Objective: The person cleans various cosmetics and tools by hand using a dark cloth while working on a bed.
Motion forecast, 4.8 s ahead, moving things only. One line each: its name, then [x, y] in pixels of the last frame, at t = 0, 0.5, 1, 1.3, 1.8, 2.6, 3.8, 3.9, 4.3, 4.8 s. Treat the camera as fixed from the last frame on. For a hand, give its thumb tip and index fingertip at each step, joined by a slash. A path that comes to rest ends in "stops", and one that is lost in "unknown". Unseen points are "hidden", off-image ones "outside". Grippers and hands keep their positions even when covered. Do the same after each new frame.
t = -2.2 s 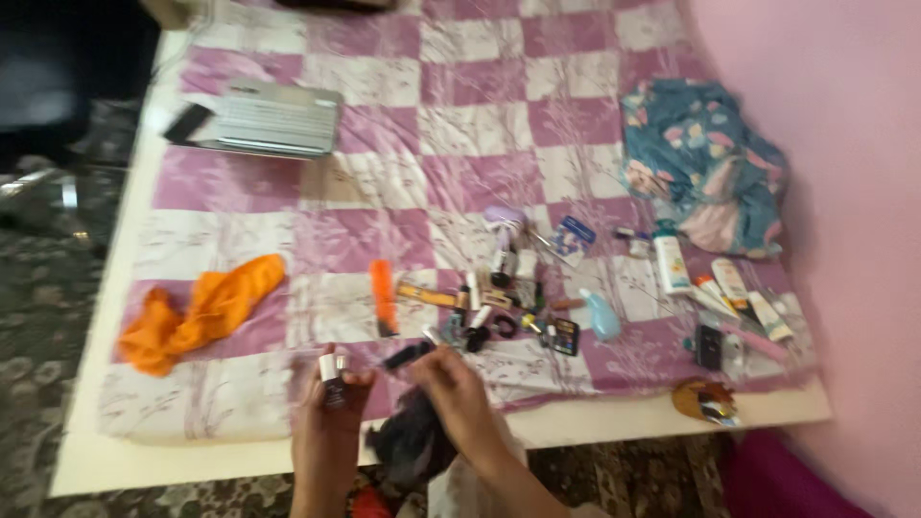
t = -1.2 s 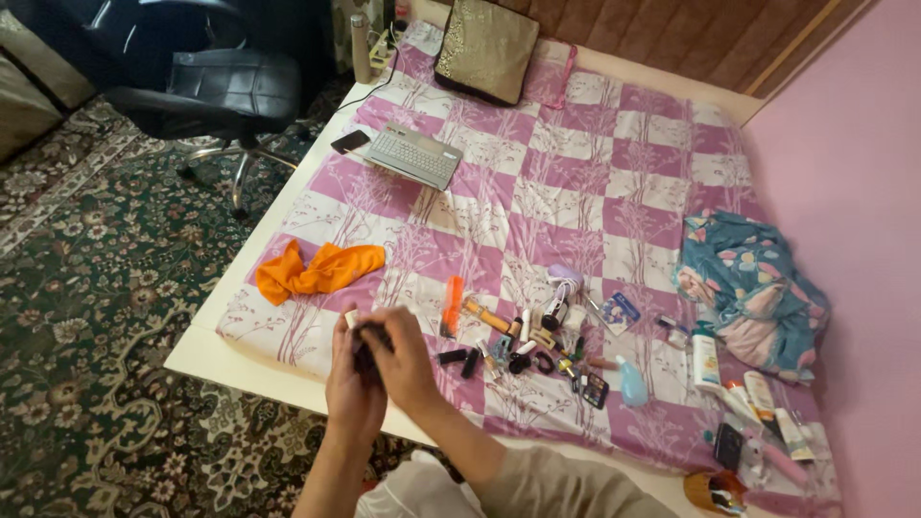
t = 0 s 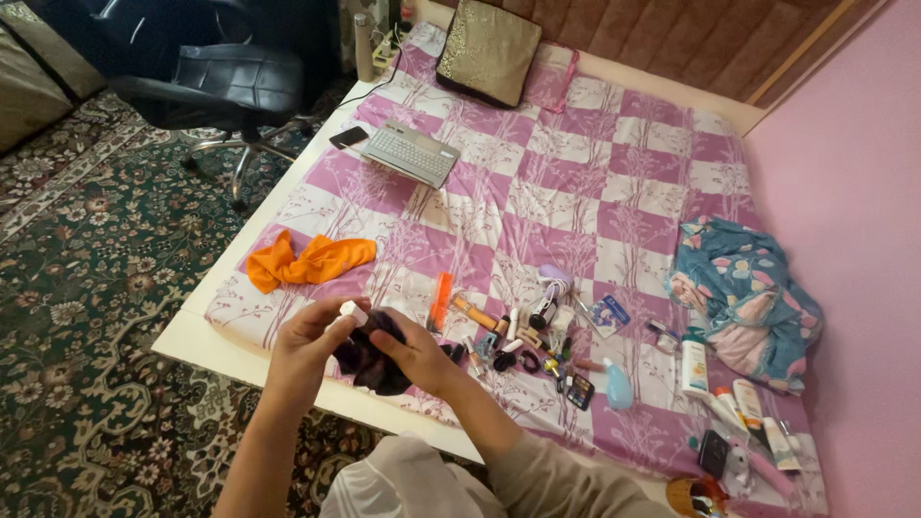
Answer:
dark cleaning cloth: [374, 357] [396, 347] [379, 340] [375, 393] [380, 403] [403, 319] [411, 390] [406, 380] [408, 348] [403, 330]
dark nail polish bottle with white cap: [355, 314] [363, 322] [364, 333] [357, 342] [366, 355] [351, 344] hidden hidden [363, 353] [381, 335]
left hand: [351, 322]/[359, 306] [366, 325]/[353, 312] [364, 342]/[361, 322] [349, 346]/[352, 326] [356, 352]/[367, 332] [348, 342]/[360, 312] [393, 360]/[403, 318] [387, 351]/[385, 316] [353, 340]/[377, 319] [376, 343]/[393, 326]
right hand: [373, 335]/[363, 323] [410, 301]/[397, 311] [367, 355]/[384, 335] [366, 375]/[346, 360] [367, 391]/[354, 380] [400, 330]/[400, 304] [398, 337]/[388, 352] [398, 336]/[394, 349] [427, 322]/[422, 313] [391, 338]/[408, 327]

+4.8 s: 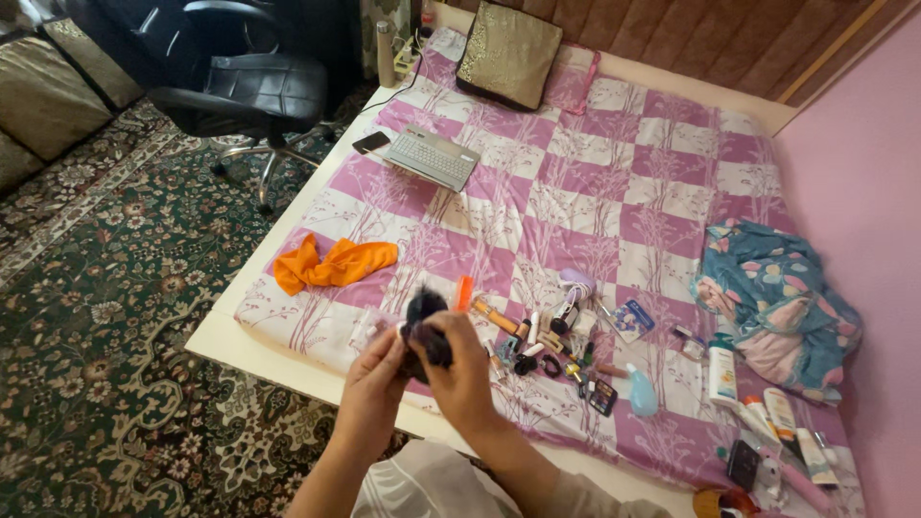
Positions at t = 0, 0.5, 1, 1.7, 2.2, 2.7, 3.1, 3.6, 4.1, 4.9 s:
dark cleaning cloth: [424, 331] [384, 342] [379, 344] [425, 364] [429, 367] [451, 354] [446, 365] [394, 334] [427, 414] [436, 440]
dark nail polish bottle with white cap: [403, 335] hidden hidden [409, 330] [415, 331] [424, 339] [426, 347] [418, 359] [409, 372] [420, 382]
left hand: [397, 343]/[414, 327] [361, 343]/[373, 331] [352, 343]/[357, 335] [406, 339]/[415, 313] [414, 338]/[417, 319] [423, 348]/[423, 326] [425, 360]/[418, 339] [388, 355]/[387, 342] [408, 373]/[411, 355] [407, 374]/[417, 360]
right hand: [413, 339]/[430, 328] [390, 366]/[384, 345] [376, 365]/[381, 341] [408, 362]/[416, 331] [431, 352]/[429, 330] [442, 365]/[453, 337] [451, 344]/[451, 339] [394, 381]/[405, 332] [423, 408]/[399, 376] [452, 444]/[442, 423]

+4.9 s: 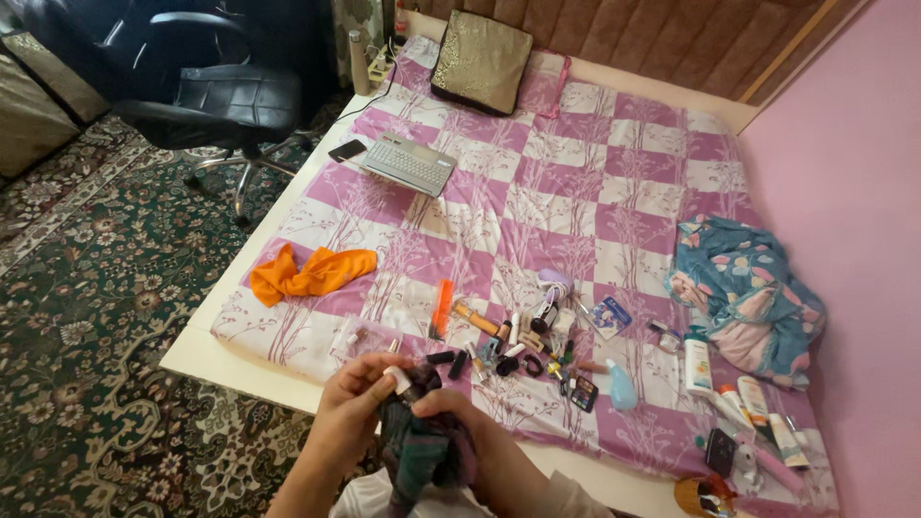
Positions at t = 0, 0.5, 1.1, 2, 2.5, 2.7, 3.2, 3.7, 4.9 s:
dark cleaning cloth: [422, 439] [412, 398] [403, 380] [383, 435] [411, 392] [424, 355] [388, 458] [356, 429] [367, 381]
dark nail polish bottle with white cap: [404, 384] [393, 376] [389, 364] [376, 369] [364, 362] [369, 357] [330, 388] [342, 372] [367, 354]
left hand: [391, 377]/[400, 363] [395, 376]/[400, 358] [393, 368]/[396, 349] [368, 367]/[379, 339] [346, 348]/[370, 340] [354, 347]/[371, 339] [317, 365]/[342, 364] [332, 365]/[352, 360] [226, 417]/[239, 424]
right hand: [438, 442]/[427, 422] [394, 405]/[407, 379] [386, 381]/[408, 366] [365, 407]/[358, 385] [425, 339]/[420, 351] [441, 345]/[419, 344] [386, 413]/[382, 420] [346, 394]/[353, 385] [363, 362]/[369, 359]

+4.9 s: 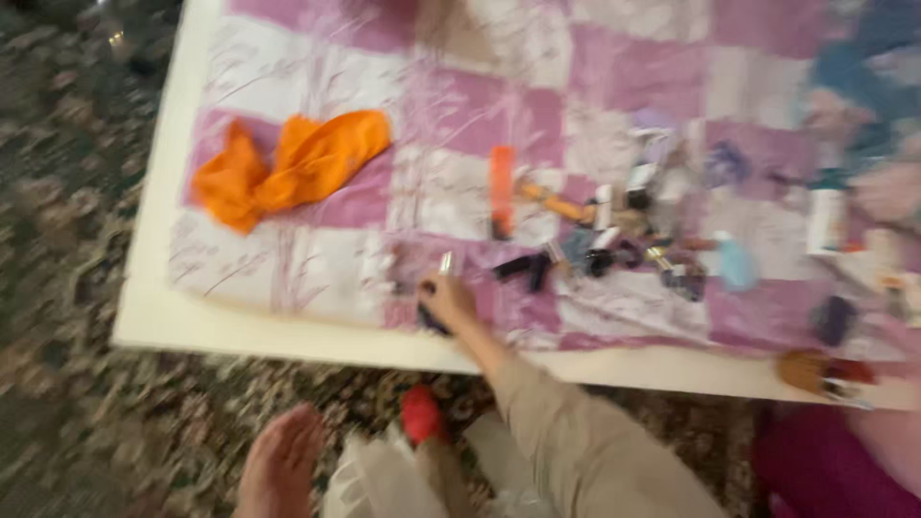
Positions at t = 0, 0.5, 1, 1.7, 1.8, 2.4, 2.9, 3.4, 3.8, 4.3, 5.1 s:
dark cleaning cloth: [432, 317] [645, 343] [650, 324] [709, 319] [709, 351] [758, 496] outside outside outside outside outside
yellow nail polish bottle: [658, 259] [658, 259] [657, 261] [697, 283] [693, 309] [622, 509] [622, 476] outside outside outside outside
right hand: [421, 293]/[426, 286] [650, 305]/[648, 303] [654, 290]/[646, 288] [692, 305]/[693, 300] [690, 331]/[692, 322] [754, 473]/[717, 442] outside outside outside outside outside

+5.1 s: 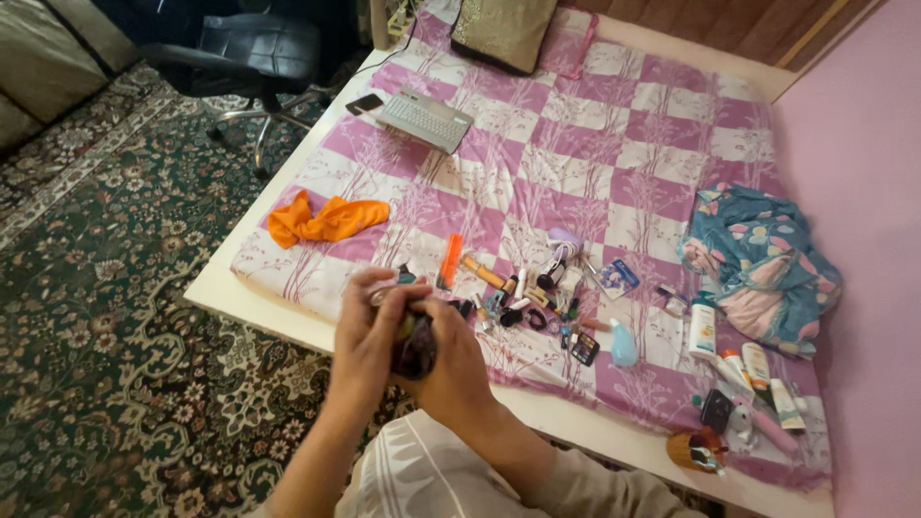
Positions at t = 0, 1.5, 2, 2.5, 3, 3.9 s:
dark cleaning cloth: [414, 342] [439, 355] [409, 336] [429, 369] [438, 385] [474, 329]
yellow nail polish bottle: [401, 325] [390, 335] [396, 354] [403, 374] [426, 358] [425, 329]
left hand: [397, 296]/[398, 285] [353, 324]/[369, 321] [382, 325]/[391, 321] [393, 332]/[398, 336] [406, 332]/[412, 326] [445, 335]/[434, 317]
right hand: [388, 362]/[419, 303] [424, 364]/[438, 322] [388, 386]/[406, 314] [391, 398]/[407, 324] [441, 340]/[405, 344] [468, 301]/[458, 301]

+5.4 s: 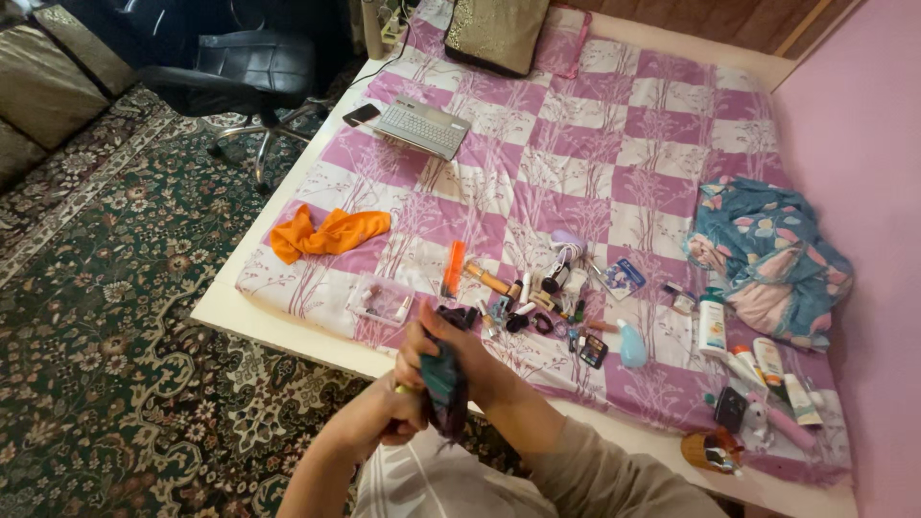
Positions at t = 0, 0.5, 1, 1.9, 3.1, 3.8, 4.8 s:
dark cleaning cloth: [442, 386] [435, 377] [430, 309] [433, 346] [420, 345] [402, 340] [372, 367]
yellow nail polish bottle: [406, 387] [389, 370] [374, 354] [409, 325] [389, 366] [370, 362] hidden
left hand: [413, 417]/[412, 406] [423, 404]/[421, 400] [367, 330]/[388, 341] [385, 323]/[424, 303] [379, 336]/[413, 324] [353, 332]/[382, 315] [354, 353]/[365, 303]
right hand: [429, 306]/[433, 351] [393, 315]/[414, 351] [462, 269]/[433, 280] [399, 357]/[415, 340] [397, 363]/[417, 351] [380, 344]/[393, 330] [351, 408]/[372, 341]

